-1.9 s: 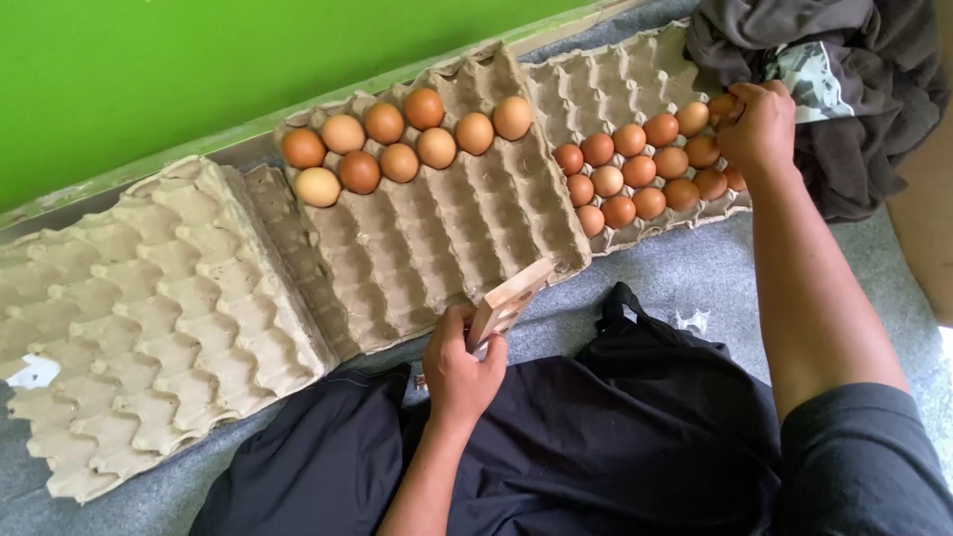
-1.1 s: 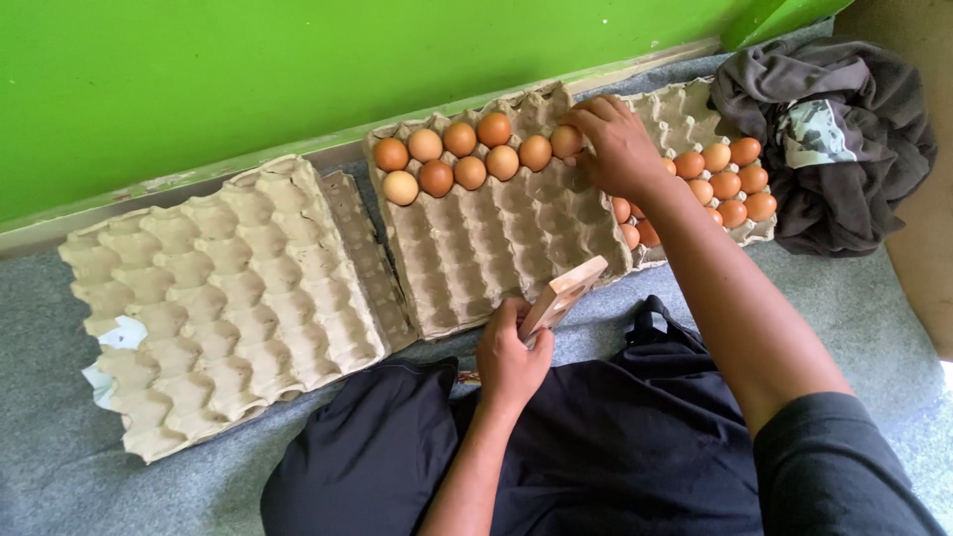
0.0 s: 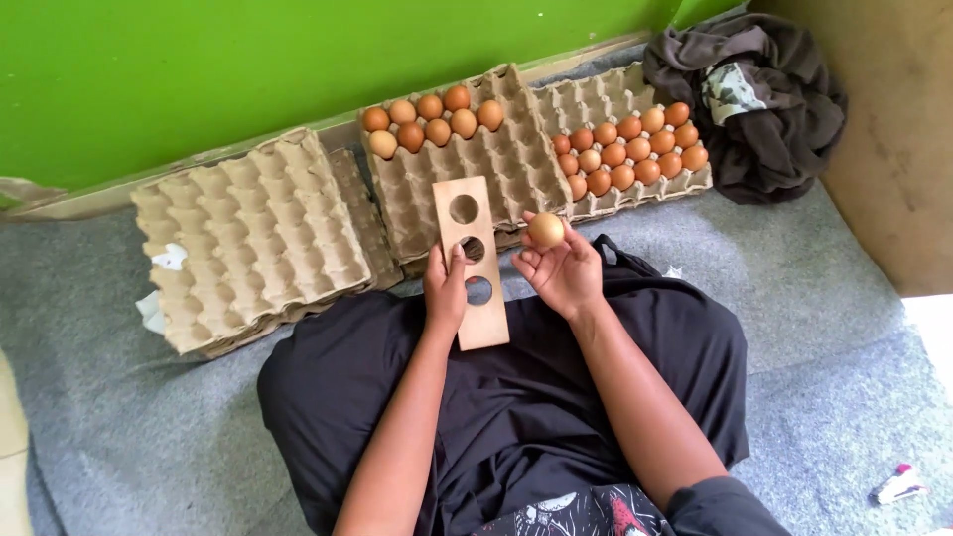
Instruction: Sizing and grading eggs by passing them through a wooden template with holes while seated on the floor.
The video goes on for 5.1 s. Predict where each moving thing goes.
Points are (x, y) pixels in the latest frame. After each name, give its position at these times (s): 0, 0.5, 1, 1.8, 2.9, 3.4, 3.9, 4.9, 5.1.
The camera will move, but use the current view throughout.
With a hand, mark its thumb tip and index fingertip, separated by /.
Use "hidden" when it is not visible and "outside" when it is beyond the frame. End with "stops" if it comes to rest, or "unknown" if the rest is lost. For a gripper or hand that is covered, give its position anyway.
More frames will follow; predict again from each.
wooden template with three holes: (471, 259) (486, 284) (498, 285) (490, 281) (480, 272) (488, 266) (498, 266) stops
light brown egg: (545, 231) (530, 227) (510, 236) (487, 231) (473, 228) (485, 223) (499, 220) stops
left hand: (456, 248)/(454, 239) (474, 268)/(473, 265) (485, 269)/(487, 266) (475, 265)/(479, 261) (467, 257)/(473, 262) (475, 253)/(479, 258) (475, 254)/(488, 256) stops
right hand: (565, 223)/(525, 214) (541, 233)/(548, 215) (500, 250)/(515, 221) (501, 248)/(523, 207) (501, 252)/(502, 225) (490, 250)/(509, 201) (500, 238)/(509, 205) stops

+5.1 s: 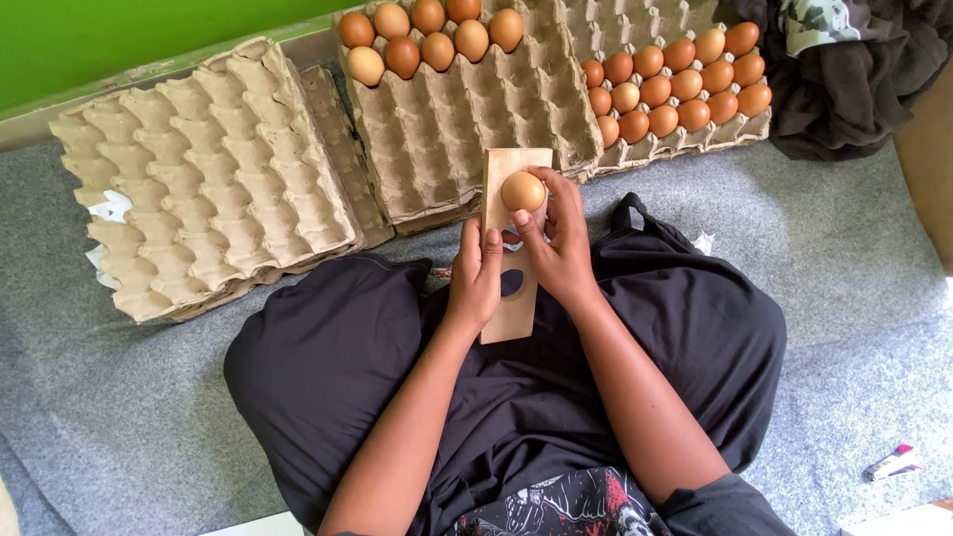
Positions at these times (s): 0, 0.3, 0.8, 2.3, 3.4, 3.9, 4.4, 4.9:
wooden template with three holes: (512, 243) (514, 242) (517, 241) (484, 228) (496, 194) (503, 195) (520, 196) (512, 192)
light brown egg: (523, 192) (526, 191) (535, 189) (485, 223) (498, 191) (504, 191) (523, 196) (522, 197)
left hand: (490, 230)/(501, 222) (494, 232)/(504, 225) (501, 229)/(509, 221) (459, 219)/(466, 207) (482, 226)/(475, 196) (482, 223)/(473, 195) (513, 241)/(487, 203) (511, 239)/(486, 202)
right hand: (524, 209)/(535, 171) (530, 206)/(537, 167) (544, 201)/(548, 166) (480, 245)/(488, 203) (521, 207)/(525, 178) (504, 221)/(535, 160) (513, 212)/(532, 173) (512, 211)/(530, 174)

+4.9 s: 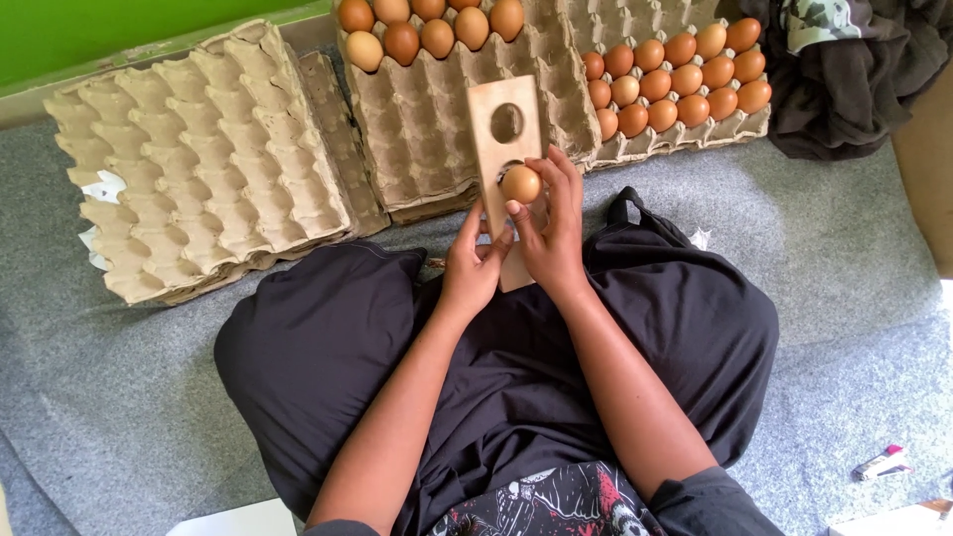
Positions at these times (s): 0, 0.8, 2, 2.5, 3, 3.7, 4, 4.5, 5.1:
wooden template with three holes: (511, 182) (456, 158) (470, 162) (477, 167) (472, 166) (464, 169) (481, 172) (502, 179) (507, 181)
light brown egg: (520, 185) (487, 211) (491, 211) (495, 211) (492, 211) (496, 206) (515, 191) stops
left hand: (508, 228)/(484, 192) (451, 206)/(438, 180) (457, 210)/(450, 182) (466, 211)/(455, 183) (461, 213)/(450, 186) (464, 212)/(444, 184) (484, 218)/(463, 186) (499, 224)/(485, 190) (504, 227)/(492, 193)
right hand: (509, 199)/(529, 162) (473, 231)/(488, 186) (480, 223)/(491, 184) (481, 222)/(499, 188) (477, 229)/(489, 188) (484, 221)/(497, 185) (507, 211)/(524, 168) (509, 203)/(528, 163) (503, 203)/(519, 165)

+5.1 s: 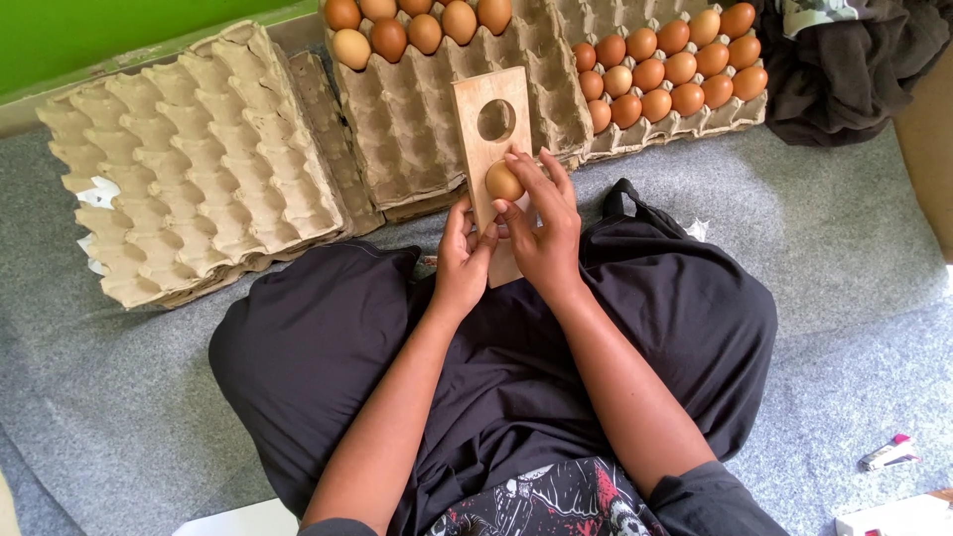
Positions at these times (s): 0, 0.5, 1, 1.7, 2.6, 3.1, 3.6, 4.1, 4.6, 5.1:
wooden template with three holes: (497, 176) (492, 174) (496, 169) (501, 195) (499, 201) (512, 208) stops
light brown egg: (505, 182) (502, 180) (509, 184) (522, 162) (510, 146) (535, 162) stops
left hand: (495, 222)/(483, 189) (489, 219)/(475, 189) (488, 224)/(474, 198) (472, 212)/(480, 211) (468, 212)/(479, 216) (484, 216)/(489, 224) (483, 216)/(487, 223) (479, 216)/(482, 224) (483, 214)/(485, 216) (483, 216)/(485, 217)
right hand: (492, 198)/(506, 159) (495, 195)/(515, 158) (499, 195)/(522, 167) (523, 182)/(536, 148) (529, 176)/(560, 138) (517, 183)/(555, 139) (521, 182)/(552, 143) stops

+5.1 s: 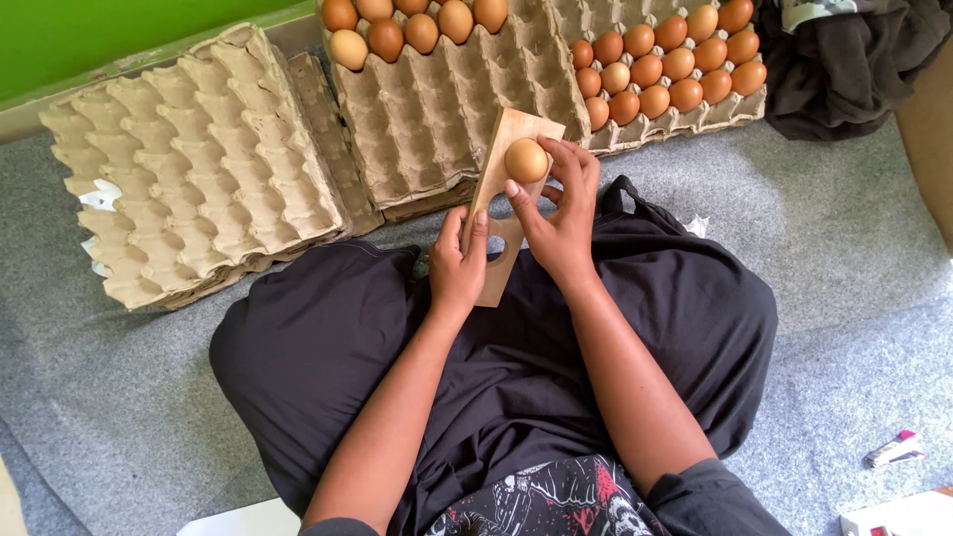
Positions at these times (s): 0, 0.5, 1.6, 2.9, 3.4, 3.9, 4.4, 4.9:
wooden template with three holes: (505, 205) (504, 206) (469, 182) (465, 177) (467, 175) (475, 180) (481, 209) (447, 190)
light brown egg: (526, 159) (525, 160) (624, 67) hidden hidden (573, 30) stops
brown egg: (490, 12) (490, 12) (490, 12) (490, 12) (491, 9) (558, 117) (543, 168) (485, 234)
left hand: (480, 214)/(482, 216) (481, 215)/(482, 216) (457, 196)/(459, 203) (449, 193)/(453, 197) (451, 192)/(456, 195) (452, 193)/(463, 199) (461, 222)/(466, 223) (426, 214)/(428, 199)
right hand: (512, 184)/(543, 140) (512, 181)/(544, 139) (632, 72)/(657, 52) outside (483, 29)/outside (568, 117)/(571, 86) (550, 171)/(559, 147) (473, 253)/(495, 215)

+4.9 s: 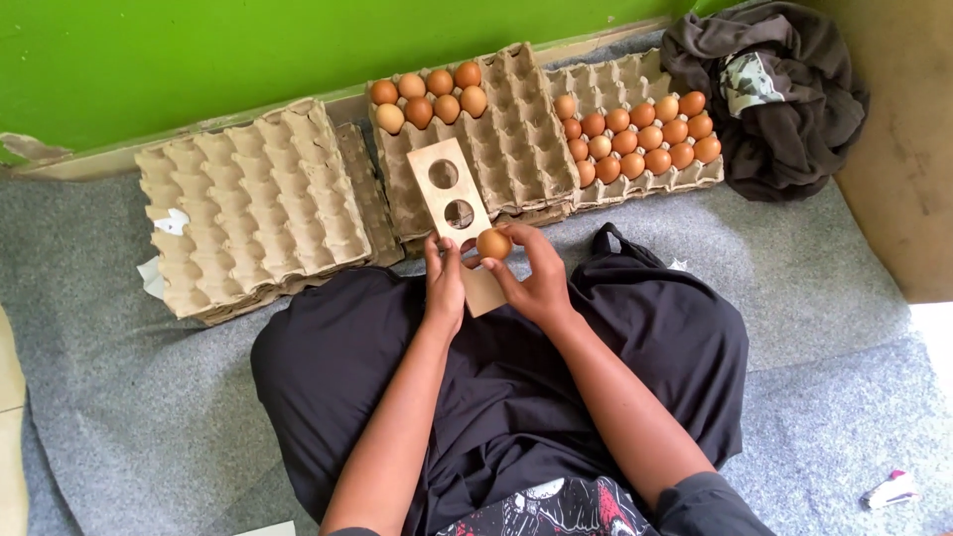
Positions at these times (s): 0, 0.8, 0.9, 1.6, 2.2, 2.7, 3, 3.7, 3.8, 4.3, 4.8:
wooden template with three holes: (460, 222) (460, 218) (459, 217) (466, 222) (493, 240) (492, 242) (491, 245) (503, 250) stops
brown egg: (493, 244) (471, 249) (469, 249) (473, 254) (497, 232) (492, 236) (491, 237) (525, 215) stops
left hand: (442, 240)/(443, 230) (439, 233)/(445, 217) (438, 233)/(444, 218) (446, 238)/(449, 224) (476, 246)/(479, 237) (474, 247)/(474, 238) (473, 247)/(474, 240) (487, 254)/(486, 248) (489, 256)/(488, 250) stops
right hand: (483, 261)/(501, 229) (465, 263)/(470, 239) (466, 262)/(468, 241) (465, 270)/(473, 238) (490, 246)/(504, 215) (483, 249)/(498, 215) (482, 250)/(494, 217) (518, 226)/(538, 197) (517, 226)/(538, 196) (515, 225)/(543, 192) (514, 224)/(542, 190)

